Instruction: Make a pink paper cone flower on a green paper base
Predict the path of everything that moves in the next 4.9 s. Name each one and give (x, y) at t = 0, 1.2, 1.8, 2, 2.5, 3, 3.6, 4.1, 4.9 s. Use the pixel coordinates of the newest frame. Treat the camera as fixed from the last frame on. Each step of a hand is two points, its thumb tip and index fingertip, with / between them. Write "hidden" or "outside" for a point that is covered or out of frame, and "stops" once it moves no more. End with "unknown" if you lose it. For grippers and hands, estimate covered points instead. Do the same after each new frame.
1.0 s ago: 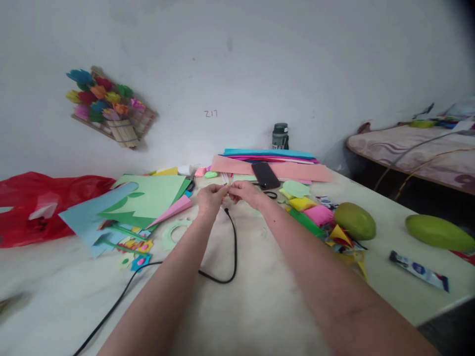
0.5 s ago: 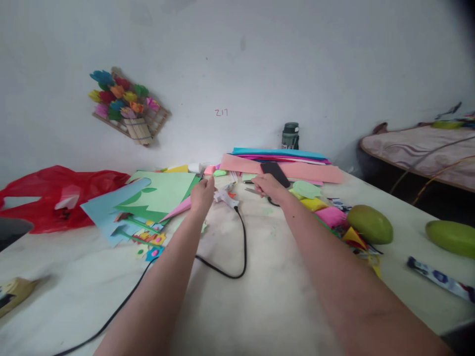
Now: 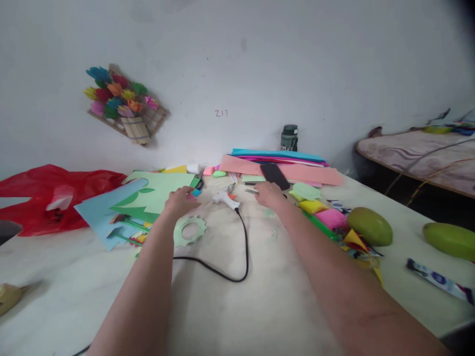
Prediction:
pink paper cone: (186, 195) (176, 181) (175, 190) (173, 195) (168, 199) (165, 203) (162, 208) stops
light green spiky paper ring: (190, 230) (186, 231) (204, 218) (205, 220) (205, 223) (204, 222) (205, 227) (205, 223) (205, 223)
left hand: (198, 203)/(194, 190) (188, 182)/(170, 171) (180, 194)/(172, 179) (177, 199)/(171, 184) (171, 206)/(170, 187) (184, 179)/(190, 184) (191, 201)/(193, 214) (184, 209)/(188, 222) (193, 191)/(199, 192)
right hand: (259, 194)/(256, 193) (209, 229)/(205, 232) (218, 208)/(213, 206) (219, 210)/(211, 209) (214, 216)/(209, 210) (214, 204)/(212, 205) (204, 218)/(208, 220) (203, 211)/(200, 199) (220, 197)/(224, 205)

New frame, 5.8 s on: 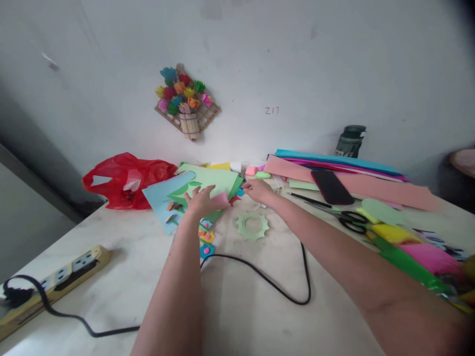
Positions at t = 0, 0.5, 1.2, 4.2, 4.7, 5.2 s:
pink paper cone: (218, 201) (218, 197) (206, 185) (205, 187) (207, 190) (207, 194)
bright green paper sheet: (235, 188) (235, 188) (235, 188) (222, 195) (229, 185) (237, 174)
left hand: (224, 203)/(215, 187) (224, 203)/(216, 183) (213, 192)/(203, 180) (210, 195)/(202, 180) (208, 197)/(205, 183) (209, 202)/(205, 188)
right hand: (245, 190)/(243, 190) (235, 197)/(224, 192) (233, 196)/(228, 192) (224, 186)/(224, 189) unknown

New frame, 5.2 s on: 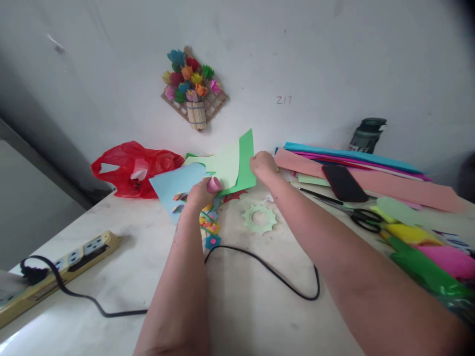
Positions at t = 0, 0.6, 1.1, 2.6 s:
pink paper cone: (214, 185) (213, 185) hidden (203, 202)
bright green paper sheet: (244, 166) (262, 163) hidden (239, 175)
left hand: (215, 193)/(212, 179) (213, 192)/(212, 179) (225, 181)/(217, 162) (233, 174)/(231, 171)
right hand: (255, 157)/(255, 160) (278, 154)/(275, 156) unknown

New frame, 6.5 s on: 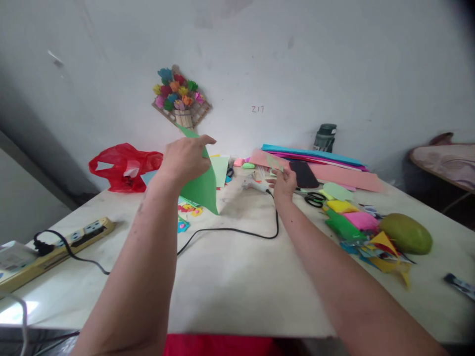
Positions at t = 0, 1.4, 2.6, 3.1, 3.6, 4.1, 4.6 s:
light green spiky paper ring: (273, 163) (262, 173) (245, 172) (240, 183) (242, 184) (252, 175) (263, 165)
bright green paper sheet: (199, 180) (230, 214) (229, 218) (229, 218) (229, 219) (247, 166) (238, 188)
left hand: (200, 157)/(204, 142) (244, 222)/(234, 199) (237, 187)/(236, 173) (227, 197)/(233, 200) (232, 198)/(237, 188) (224, 152)/(222, 151) (206, 191)/(208, 186)
right hand: (278, 172)/(282, 170) (265, 178)/(267, 176) (251, 184)/(261, 175) (247, 187)/(254, 178) (246, 191)/(252, 180) (265, 176)/(268, 171) (275, 175)/(274, 172)

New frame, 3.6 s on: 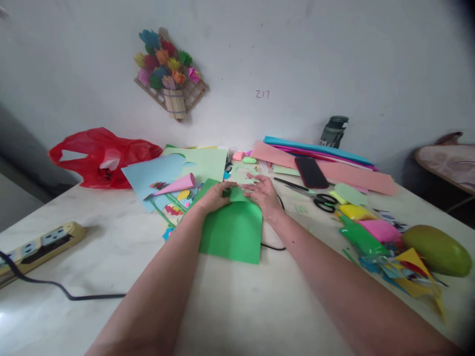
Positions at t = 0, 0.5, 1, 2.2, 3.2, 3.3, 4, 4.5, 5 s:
light green spiky paper ring: (243, 183) (260, 172) (276, 162) (264, 180) (257, 225) (258, 225) (261, 221) (261, 211) (262, 213)
bright green paper sheet: (229, 224) (254, 163) (242, 190) (232, 208) (231, 207) (232, 207) (231, 204) stops
white hot glue gun: hidden hidden hidden hidden hidden hidden (266, 154) (278, 155) (269, 178)
left hand: (232, 199)/(238, 187) (225, 144)/(222, 142) (202, 193)/(204, 187) (253, 216)/(243, 197) (250, 209)/(240, 194) (251, 210)/(242, 195) (250, 207)/(243, 195) (252, 200)/(244, 189) (245, 194)/(242, 185)
right hand: (250, 193)/(256, 180) (272, 175)/(276, 169) (285, 174)/(282, 171) (265, 186)/(263, 181) (257, 197)/(252, 194) (268, 188)/(262, 184) (280, 163)/(276, 160) (282, 167)/(281, 161) (262, 181)/(264, 184)

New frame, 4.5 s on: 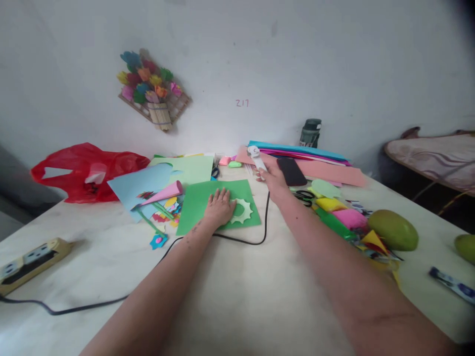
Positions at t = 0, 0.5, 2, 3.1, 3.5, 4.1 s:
white hot glue gun: (256, 158) (249, 180) (244, 183) (237, 172) (249, 176) (247, 179)
left hand: (237, 201)/(230, 192) (230, 197)/(228, 189) (243, 214)/(244, 202) (243, 213)/(247, 200) (219, 188)/(221, 189) (213, 184)/(213, 185)
right hand: (260, 168)/(260, 163) (243, 183)/(246, 186) (250, 189)/(249, 179) (243, 179)/(240, 172) (245, 184)/(247, 186) (245, 189)/(247, 190)

